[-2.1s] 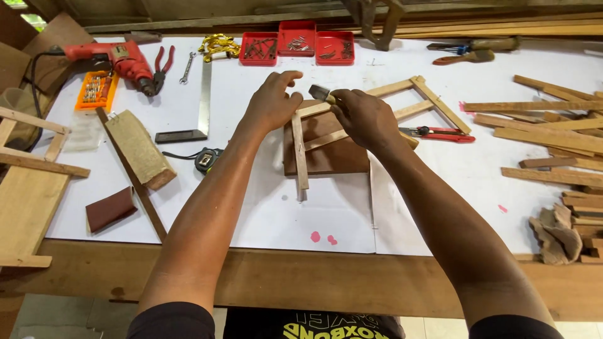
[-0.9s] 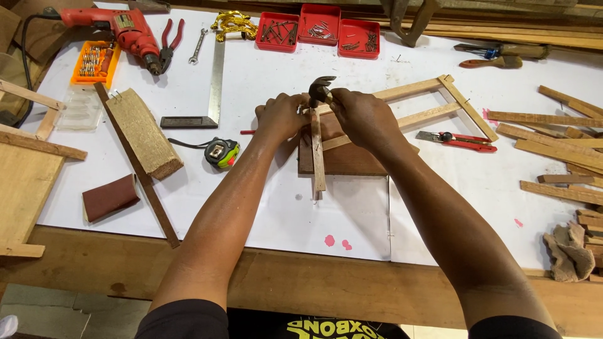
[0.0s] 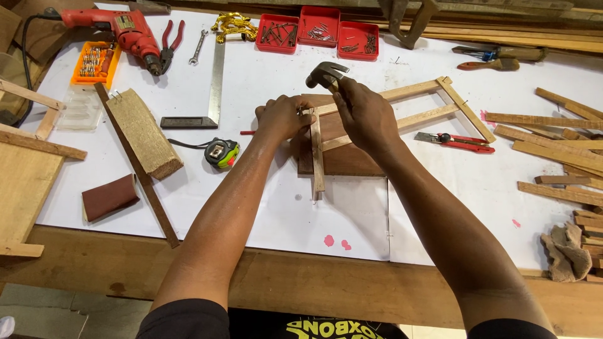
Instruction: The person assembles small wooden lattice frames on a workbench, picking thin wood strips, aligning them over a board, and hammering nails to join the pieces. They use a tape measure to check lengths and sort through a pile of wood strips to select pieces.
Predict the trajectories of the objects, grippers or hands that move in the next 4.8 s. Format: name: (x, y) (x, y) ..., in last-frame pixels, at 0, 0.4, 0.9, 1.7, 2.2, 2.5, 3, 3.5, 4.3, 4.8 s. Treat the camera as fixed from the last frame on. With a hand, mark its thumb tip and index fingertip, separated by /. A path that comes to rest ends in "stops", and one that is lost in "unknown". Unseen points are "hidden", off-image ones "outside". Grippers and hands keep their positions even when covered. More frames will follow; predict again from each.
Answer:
claw hammer with wooden handle: (335, 88) (328, 101) (329, 103) (331, 104) (335, 106) (347, 106) (459, 145) (491, 192) (494, 200) (494, 200)
ladder-like wooden frame of four strips: (394, 115) (392, 116) (393, 114) (396, 114) (396, 114) (404, 118) (447, 126) (447, 126) (428, 112) (388, 105)
left hand: (314, 121)/(309, 109) (313, 121)/(308, 108) (310, 120)/(308, 105) (308, 120)/(309, 106) (308, 121)/(311, 107) (315, 115)/(319, 99) (418, 132)/(432, 110) (444, 177)/(463, 151) (397, 136)/(392, 122) (355, 117)/(360, 109)
right hand: (336, 94)/(341, 85) (329, 110)/(331, 104) (329, 111)/(336, 108) (330, 113)/(335, 102) (333, 115)/(338, 106) (345, 112)/(349, 102) (445, 143)/(449, 129) (474, 184)/(475, 170) (419, 130)/(417, 114) (384, 116)/(384, 109)

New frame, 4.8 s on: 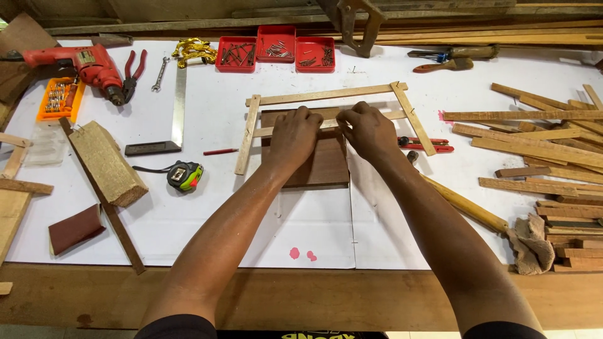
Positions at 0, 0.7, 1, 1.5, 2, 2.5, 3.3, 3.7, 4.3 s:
ladder-like wooden frame of four strips: (330, 117) (291, 138) (291, 137) (300, 138) (306, 139) (312, 140) (298, 136) stops
left hand: (313, 128)/(318, 121) (278, 145)/(284, 139) (280, 146)/(281, 137) (222, 112)/(210, 107) (230, 119)/(232, 115) (227, 119)/(222, 104) (338, 151)/(338, 134) (330, 143)/(339, 137) (348, 149)/(352, 136)
right hand: (340, 125)/(340, 118) (305, 146)/(305, 139) (301, 146)/(304, 140) (248, 134)/(248, 119) (241, 120)/(242, 114) (255, 130)/(249, 112) (357, 149)/(360, 130) (380, 152)/(381, 135) (374, 152)/(378, 135)

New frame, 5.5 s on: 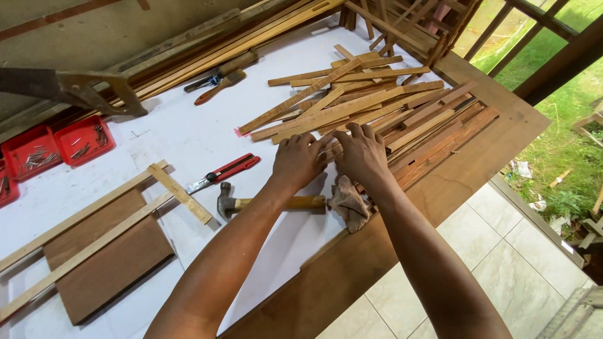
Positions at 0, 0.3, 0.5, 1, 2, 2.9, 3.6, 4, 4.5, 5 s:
short light wood strip: hidden hidden hidden hidden hidden (322, 114) (327, 101) (305, 117) (191, 159) outside
left hand: (326, 162)/(324, 140) (331, 146)/(325, 142) (328, 136)/(324, 137) (329, 133)/(327, 133) (340, 148)/(333, 128) (302, 98)/(304, 83) (309, 107)/(309, 108) (289, 122)/(289, 124) (169, 174)/(165, 160) (0, 296)/outside
right hand: (340, 153)/(335, 131) (344, 143)/(346, 126) (343, 140)/(351, 113) (349, 126)/(350, 111) (346, 143)/(349, 124) (343, 114)/(346, 104) (344, 99)/(347, 86) (328, 108)/(325, 104) (239, 133)/(233, 131) (83, 210)/(76, 205)

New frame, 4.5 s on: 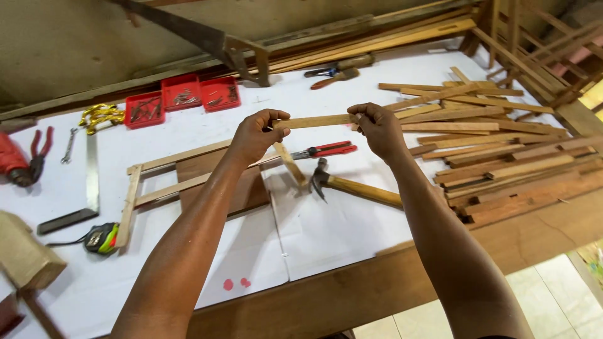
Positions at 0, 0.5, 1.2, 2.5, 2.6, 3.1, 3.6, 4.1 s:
short light wood strip: (318, 121) (169, 164) outside outside outside outside outside outside
dark red sandpaper block: (8, 315) (8, 315) (8, 315) (8, 315) (8, 315) (8, 315) (8, 315) outside
left hand: (290, 130)/(289, 119) (160, 178)/(155, 165) outside outside outside (6, 243)/outside outside outside
right hand: (355, 114)/(350, 112) (225, 137)/(220, 132) (45, 251)/(53, 238) (2, 285)/(19, 273) outside/(9, 271) (6, 280)/(17, 267) outside outside

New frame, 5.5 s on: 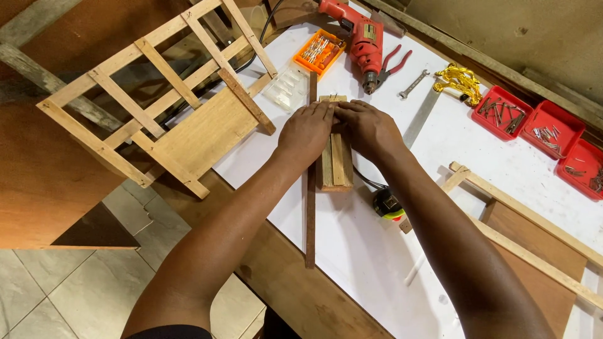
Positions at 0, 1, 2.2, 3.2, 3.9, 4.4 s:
dark red sandpaper block: (335, 120) (347, 258) (338, 144) (342, 192) (335, 138) (343, 251)
left hand: (324, 123)/(328, 106) (325, 188)/(331, 169) (323, 134)/(327, 118) (324, 158)/(330, 137) (322, 125)/(326, 109) (320, 183)/(326, 164)
right hand: (337, 126)/(330, 110) (352, 188)/(335, 175) (340, 138)/(331, 120) (348, 158)/(335, 143) (340, 127)/(330, 113) (354, 185)/(332, 175)

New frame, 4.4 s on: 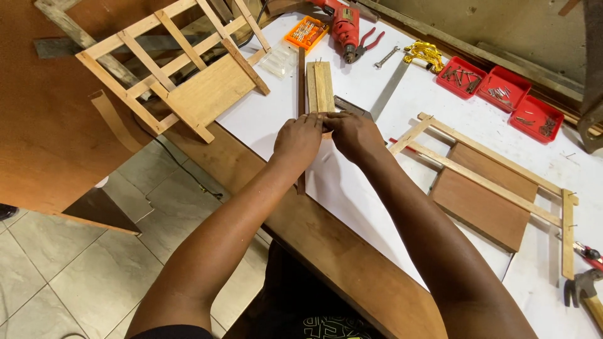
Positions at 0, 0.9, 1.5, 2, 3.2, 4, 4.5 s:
dark red sandpaper block: (326, 126) (320, 82) (322, 106) (324, 135) (319, 105) (321, 112) (316, 82)
left hand: (309, 132)/(314, 117) (308, 87)/(310, 78) (309, 112)/(312, 98) (309, 142)/(314, 126) (304, 110)/(308, 94) (307, 120)/(310, 104) (303, 88)/(306, 78)
right hand: (337, 126)/(319, 121) (320, 85)/(316, 75) (327, 108)/(318, 98) (333, 135)/(319, 133) (323, 106)/(314, 96) (327, 110)/(318, 106) (316, 87)/(313, 79)

